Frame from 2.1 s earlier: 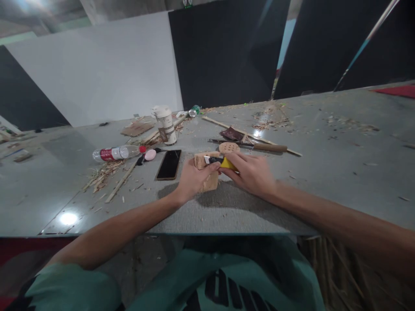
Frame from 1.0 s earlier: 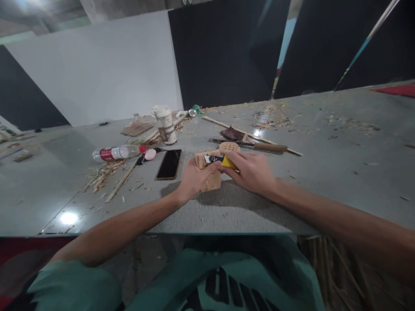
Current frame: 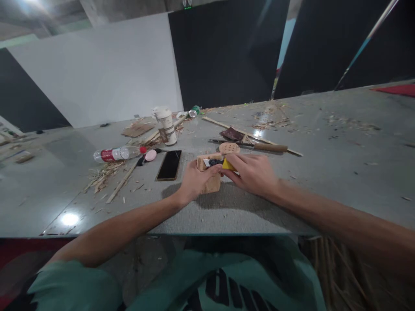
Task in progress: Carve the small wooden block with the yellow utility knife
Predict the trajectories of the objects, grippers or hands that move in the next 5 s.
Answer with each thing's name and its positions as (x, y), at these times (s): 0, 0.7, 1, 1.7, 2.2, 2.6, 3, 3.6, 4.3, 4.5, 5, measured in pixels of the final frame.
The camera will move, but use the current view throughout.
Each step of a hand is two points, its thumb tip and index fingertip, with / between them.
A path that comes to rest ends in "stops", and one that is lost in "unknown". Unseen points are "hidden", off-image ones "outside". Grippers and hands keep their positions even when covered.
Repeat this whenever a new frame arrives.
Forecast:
left hand: (223, 163)/(221, 162) (223, 165)/(219, 157) (223, 167)/(221, 156) (220, 164)/(218, 159) (222, 162)/(220, 154) (224, 166)/(220, 153) (225, 167)/(222, 155) (226, 170)/(221, 154) (227, 172)/(225, 156) (226, 169)/(225, 156) (225, 166)/(225, 159)

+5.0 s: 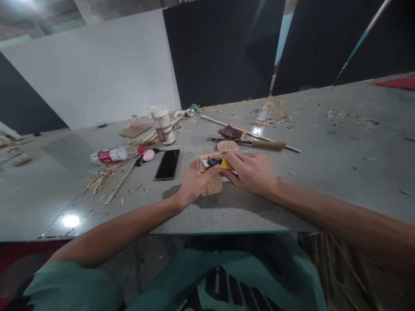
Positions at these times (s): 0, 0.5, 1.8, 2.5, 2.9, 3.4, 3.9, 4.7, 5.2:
left hand: (223, 164)/(222, 157) (219, 162)/(216, 170) (224, 167)/(221, 154) (221, 163)/(220, 164) (225, 167)/(221, 156) (224, 169)/(222, 157) (224, 167)/(222, 159) (225, 168)/(223, 158) (227, 169)/(225, 157)

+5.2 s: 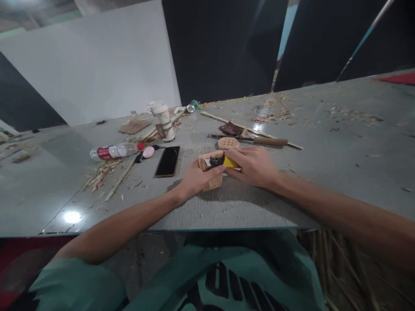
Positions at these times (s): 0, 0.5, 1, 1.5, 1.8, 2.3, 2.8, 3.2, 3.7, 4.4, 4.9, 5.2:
yellow and black utility knife: (228, 162) (228, 161) (226, 161) (226, 158) (227, 161) (227, 162) (227, 161) (227, 162) (227, 161) (228, 163) (231, 157) (234, 152)
left hand: (228, 166)/(226, 153) (227, 165)/(225, 156) (225, 163)/(224, 156) (222, 159)/(221, 156) (225, 164)/(222, 155) (226, 165)/(225, 155) (226, 164)/(225, 154) (225, 163)/(223, 153) (226, 163)/(223, 152) (228, 167)/(224, 154) (227, 165)/(222, 163) (222, 161)/(218, 163)
right hand: (221, 167)/(226, 161) (221, 167)/(225, 160) (221, 166)/(222, 158) (219, 164)/(220, 157) (222, 167)/(224, 160) (223, 167)/(225, 161) (221, 168)/(223, 160) (220, 169)/(224, 162) (221, 167)/(223, 159) (223, 169)/(225, 162) (225, 161)/(227, 154) (226, 157)/(229, 150)

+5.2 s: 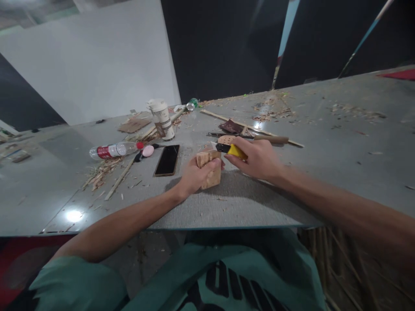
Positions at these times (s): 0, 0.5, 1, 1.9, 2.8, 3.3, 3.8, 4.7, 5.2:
small rectangular wooden block: (209, 169) (208, 171) (214, 170) (218, 161) (224, 171) (222, 162) (223, 166) (219, 167) (218, 167)
yellow and black utility knife: (234, 150) (234, 148) (236, 155) (241, 156) (241, 163) (242, 156) (244, 152) (242, 155) (242, 155)
left hand: (222, 159)/(218, 161) (212, 154)/(215, 147) (217, 159)/(216, 155) (224, 164)/(224, 160) (223, 178)/(228, 173) (223, 167)/(225, 163) (218, 164)/(216, 166) (214, 162)/(213, 164) (225, 173)/(219, 157)
right hand: (226, 155)/(229, 148) (226, 153)/(230, 149) (220, 161)/(227, 159) (227, 163)/(228, 157) (230, 174)/(230, 167) (228, 165)/(232, 160) (228, 157)/(237, 158) (226, 161)/(236, 161) (226, 158)/(234, 160)

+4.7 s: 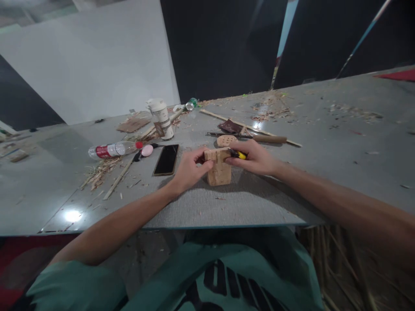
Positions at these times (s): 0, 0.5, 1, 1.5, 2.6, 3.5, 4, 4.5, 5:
small rectangular wooden block: (218, 167) (217, 166) (204, 168) (197, 155) (200, 159) stops
yellow and black utility knife: (241, 155) (241, 154) (237, 149) (239, 146) (227, 165) stops
left hand: (213, 161)/(211, 164) (223, 172)/(217, 156) (211, 171)/(207, 143) (200, 149)/(196, 132) (207, 152)/(210, 143) (205, 151)/(209, 143) (206, 153)/(210, 144) stops
right hand: (224, 161)/(235, 161) (225, 158)/(233, 159) (231, 154)/(235, 149) (231, 148)/(224, 144) (219, 168)/(222, 166) (216, 168)/(220, 165) stops

